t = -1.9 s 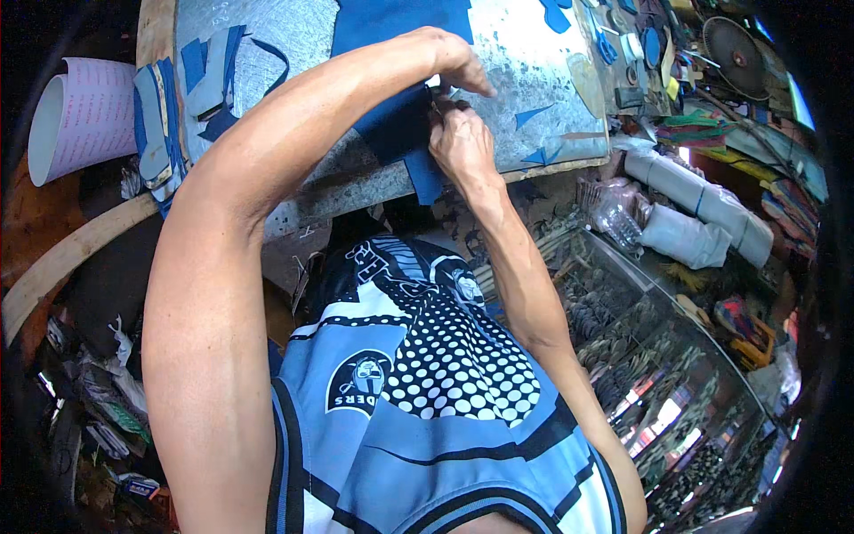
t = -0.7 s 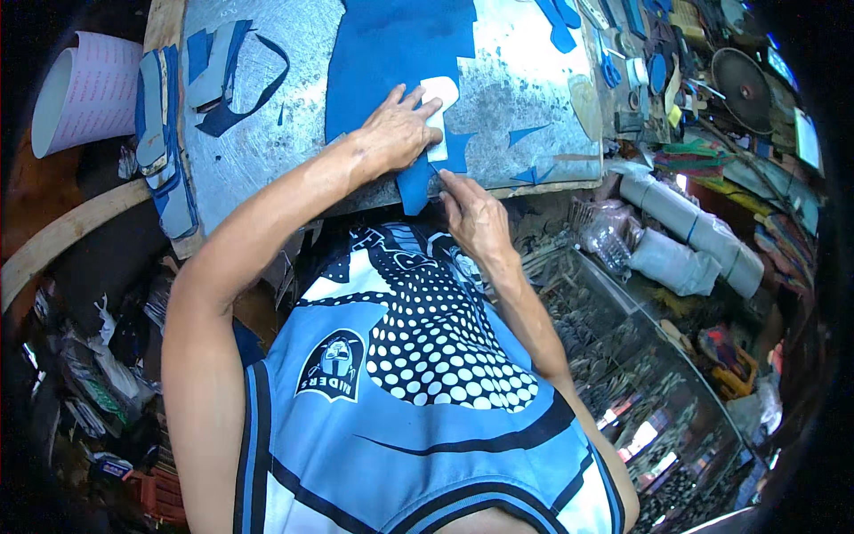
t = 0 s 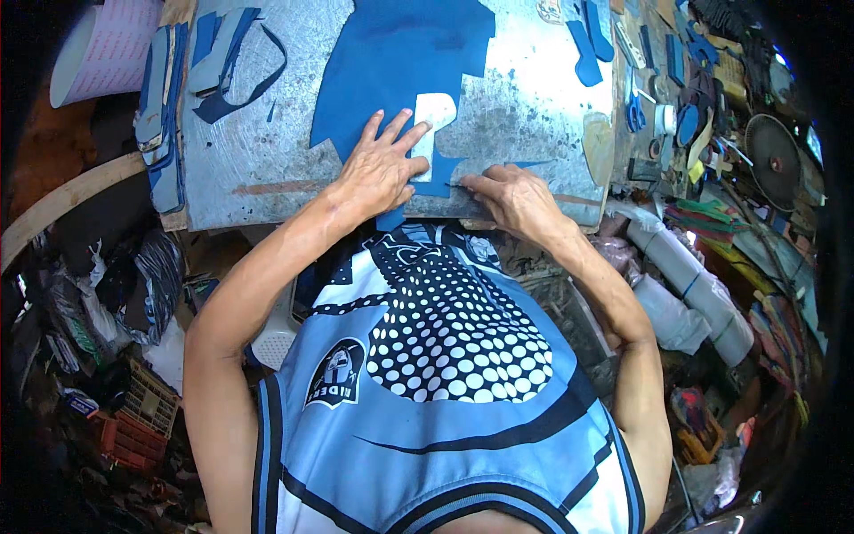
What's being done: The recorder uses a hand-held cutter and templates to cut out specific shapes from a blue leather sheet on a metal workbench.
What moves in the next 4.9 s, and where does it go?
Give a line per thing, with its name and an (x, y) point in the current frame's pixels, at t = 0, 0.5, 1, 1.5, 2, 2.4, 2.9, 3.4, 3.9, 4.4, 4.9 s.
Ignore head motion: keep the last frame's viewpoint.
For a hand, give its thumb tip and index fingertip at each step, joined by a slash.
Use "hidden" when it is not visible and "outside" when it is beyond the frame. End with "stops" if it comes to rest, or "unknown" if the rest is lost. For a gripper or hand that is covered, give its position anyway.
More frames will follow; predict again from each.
hand-held cutter knife: (456, 184) (432, 99) (426, 98) (426, 100) (425, 98) (434, 97) (448, 98) (455, 103) (453, 118) (449, 128) (442, 138)
left hand: (409, 186)/(415, 172) (416, 163)/(429, 133) (413, 162)/(428, 129) (414, 165)/(430, 129) (412, 163)/(427, 128) (409, 165)/(427, 128) (411, 166)/(426, 129) (409, 165)/(425, 127) (405, 163)/(423, 121) (405, 162)/(426, 121) (405, 157)/(431, 121)
right hand: (488, 195)/(471, 178) (454, 105)/(441, 93) (450, 103)/(433, 90) (456, 106)/(437, 93) (457, 103)/(436, 89) (462, 102)/(446, 88) (469, 107)/(456, 92) (472, 116)/(462, 100) (462, 131)/(459, 113) (452, 142)/(453, 127) (440, 147)/(449, 138)

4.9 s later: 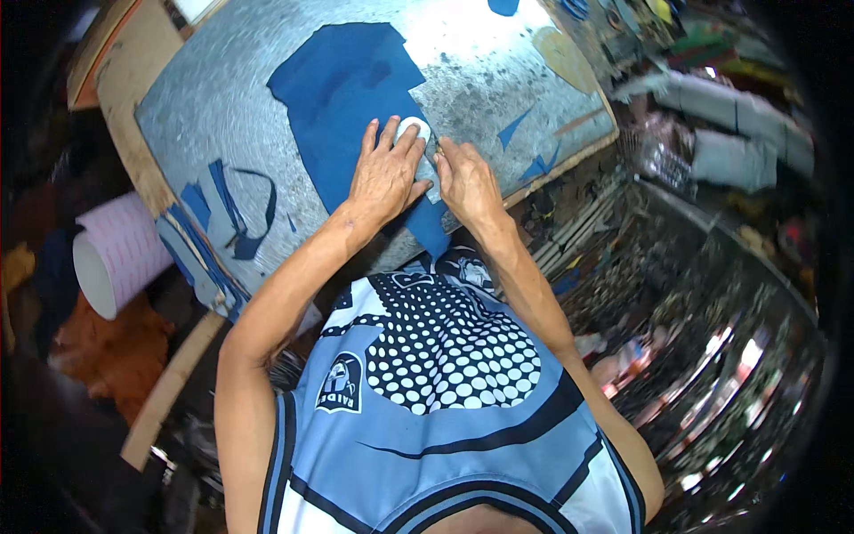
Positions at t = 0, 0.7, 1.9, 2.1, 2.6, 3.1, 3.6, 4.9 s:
hand-held cutter knife: (439, 147) (429, 157) (460, 203) (469, 221) (444, 158) (505, 148) (537, 167) (483, 31)
sock-shaped metal template: (423, 152) (420, 144) (424, 154) (422, 152) (419, 142) (485, 113) hidden hidden
single sock-shaped leather piece: hidden hidden hidden hidden hidden (481, 142) (490, 137) (421, 34)
stack of blue leather cutouts: (503, 5) (503, 5) (503, 5) (503, 5) (503, 5) (503, 5) (503, 5) (450, 17)
left hand: (423, 181)/(421, 139) (420, 176)/(427, 141) (429, 173)/(423, 129) (428, 174)/(420, 129) (421, 179)/(409, 136) (426, 178)/(406, 132) (470, 154)/(466, 134) (433, 72)/(415, 68)
right hand: (442, 156)/(444, 143) (428, 162)/(437, 155) (458, 208)/(461, 190) (469, 228)/(472, 209) (430, 164)/(440, 153) (481, 132)/(484, 135) (518, 138)/(515, 119) (479, 34)/(478, 24)

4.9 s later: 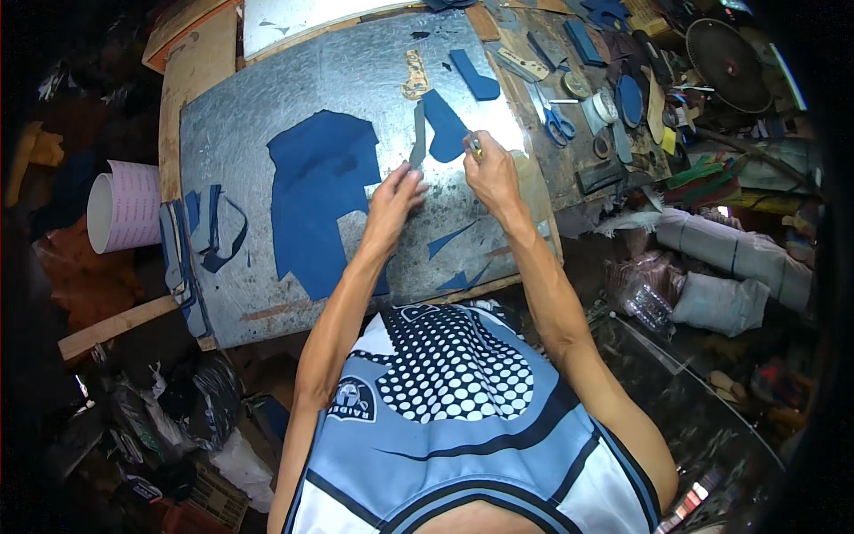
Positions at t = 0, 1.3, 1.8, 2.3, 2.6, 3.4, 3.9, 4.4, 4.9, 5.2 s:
hand-held cutter knife: (475, 146) (463, 224) (463, 221) (468, 221) (475, 201) (476, 181) (476, 168) (472, 195) (515, 139) (521, 114)
single sock-shaped leather piece: (419, 136) (425, 177) (423, 180) (428, 184) (426, 167) hidden hidden hidden hidden hidden
stack of blue leather cutouts: (444, 127) (429, 179) (425, 181) (431, 186) (428, 168) (462, 129) stops
stack of blue leather cutouts: (475, 76) (475, 76) (475, 76) (475, 76) (475, 76) (474, 83) (431, 143) (421, 148) (458, 112) (486, 113)
left hand: (414, 175)/(407, 165) (433, 143)/(441, 157) (427, 154)/(435, 162) (438, 174)/(436, 172) (446, 168)/(423, 159) (413, 223)/(386, 193) (436, 131)/(437, 132) (429, 137)/(426, 130) (430, 155)/(410, 136) (334, 235)/(315, 216)
right hand: (470, 148)/(473, 138) (441, 223)/(443, 188) (429, 230)/(439, 185) (447, 214)/(453, 186) (462, 189)/(464, 174) (482, 98)/(500, 92) (462, 162)/(471, 147) (455, 181)/(467, 152) (489, 126)/(493, 114) (501, 115)/(515, 116)

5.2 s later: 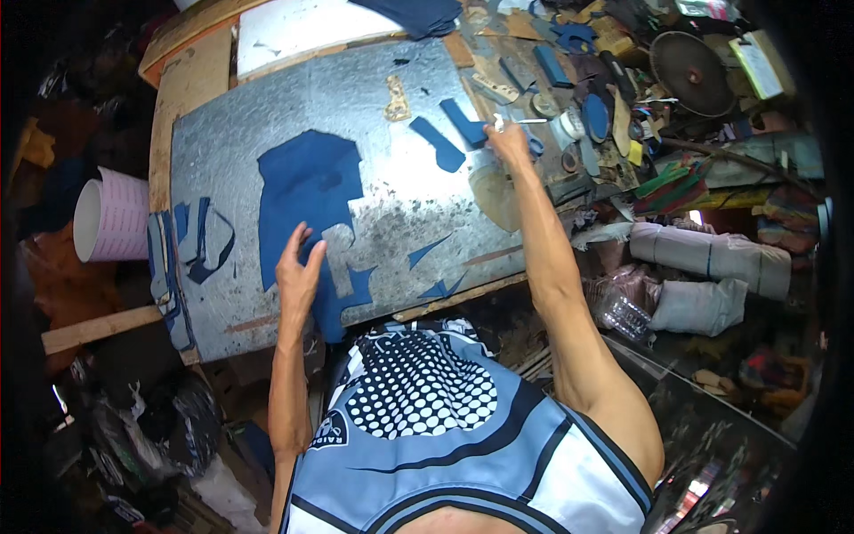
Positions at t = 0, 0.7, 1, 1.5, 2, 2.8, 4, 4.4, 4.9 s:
hand-held cutter knife: (499, 124) hidden hidden hidden hidden hidden (335, 216) (378, 237) (431, 289)
sock-shaped metal template: hidden (393, 176) (412, 199) (416, 197) (428, 194) (406, 226) (334, 250) (340, 245) (407, 239)
large blue leather sheet: (307, 207) (307, 207) (307, 207) (314, 214) (320, 185) (307, 187) stops
left hand: (320, 246)/(302, 229) (353, 315)/(341, 291) (278, 280)/(272, 263) (279, 232)/(280, 222) (284, 185)/(283, 176) (419, 246)/(415, 208) (355, 338)/(357, 313) (294, 269)/(279, 250) (276, 230)/(279, 225)
right hand: (479, 126)/(493, 126) (387, 182)/(393, 159) (404, 231)/(412, 212) (425, 218)/(432, 203) (428, 212)/(436, 193) (441, 262)/(455, 244) (341, 220)/(330, 217) (361, 229)/(357, 223) (432, 253)/(437, 248)

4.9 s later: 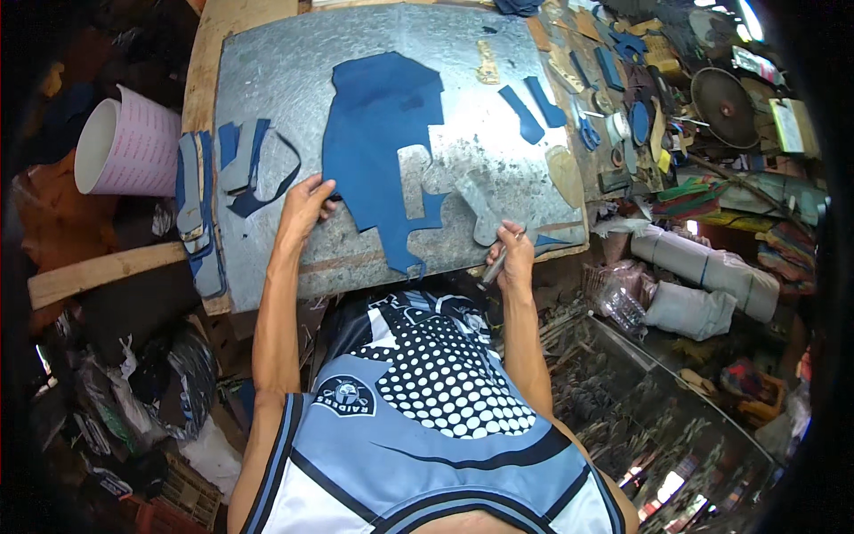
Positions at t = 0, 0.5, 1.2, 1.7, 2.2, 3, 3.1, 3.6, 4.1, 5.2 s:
hand-held cutter knife: (496, 264) (503, 263) (500, 257) hidden hidden hidden hidden (450, 265) (416, 282) (398, 206)
sock-shaped metal template: (479, 210) (482, 206) (483, 205) (397, 222) (393, 213) (393, 211) (394, 211) (393, 211) (398, 209) (399, 185)
left hand: (331, 180)/(329, 175) (334, 186)/(341, 182) (338, 184)/(340, 175) (339, 194)/(327, 171) (393, 248)/(378, 186) (393, 245)/(379, 185) (393, 246)/(379, 185) (393, 246)/(385, 197) (397, 242)/(393, 216) (455, 220)/(436, 194)
right hand: (504, 228)/(505, 222) (506, 223)/(507, 220) (505, 218)/(503, 213) (408, 186)/(391, 176) (419, 259)/(416, 238) (415, 254)/(412, 237) (415, 255)/(413, 237) (442, 253)/(441, 239) (423, 293)/(423, 270) (392, 210)/(395, 194)

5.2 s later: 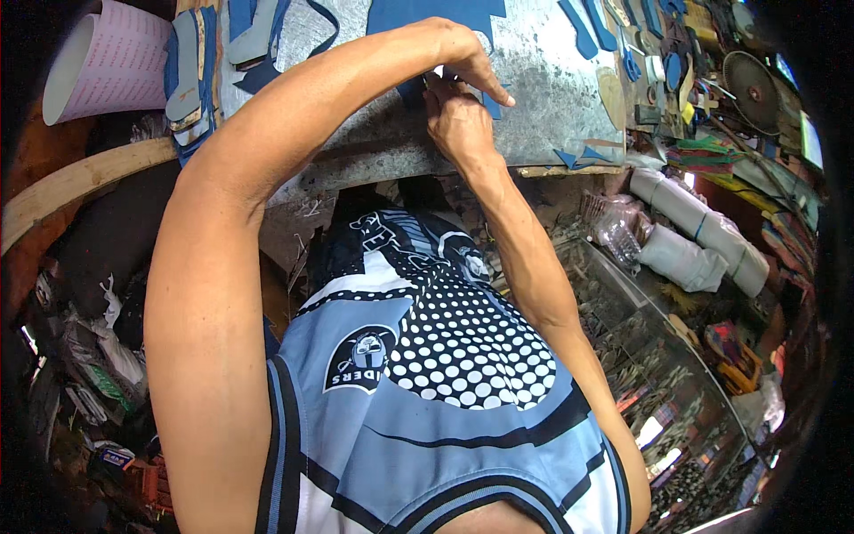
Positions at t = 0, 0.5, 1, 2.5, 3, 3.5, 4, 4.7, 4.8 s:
hand-held cutter knife: (436, 96) (446, 126) (446, 142) (468, 143) (501, 146) (511, 115) (401, 71) (372, 91) (373, 91)
sock-shaped metal template: (442, 72) (452, 74) (445, 93) (436, 100) (444, 95) (443, 95) (411, 104) (387, 121) (387, 123)
left hand: (512, 115)/(477, 89) (439, 100)/(439, 96) (432, 142)/(445, 121) (431, 153)/(440, 137) (427, 130)/(442, 123) (442, 127)/(444, 110) (411, 143)/(407, 108) (387, 159)/(381, 120) (388, 159)/(381, 119)
right hand: (430, 99)/(431, 82) (445, 126)/(442, 112) (454, 159)/(454, 140) (494, 142)/(472, 134) (499, 162)/(493, 139) (511, 122)/(504, 106) (425, 69)/(404, 61) (400, 83)/(375, 79) (402, 83)/(378, 77)

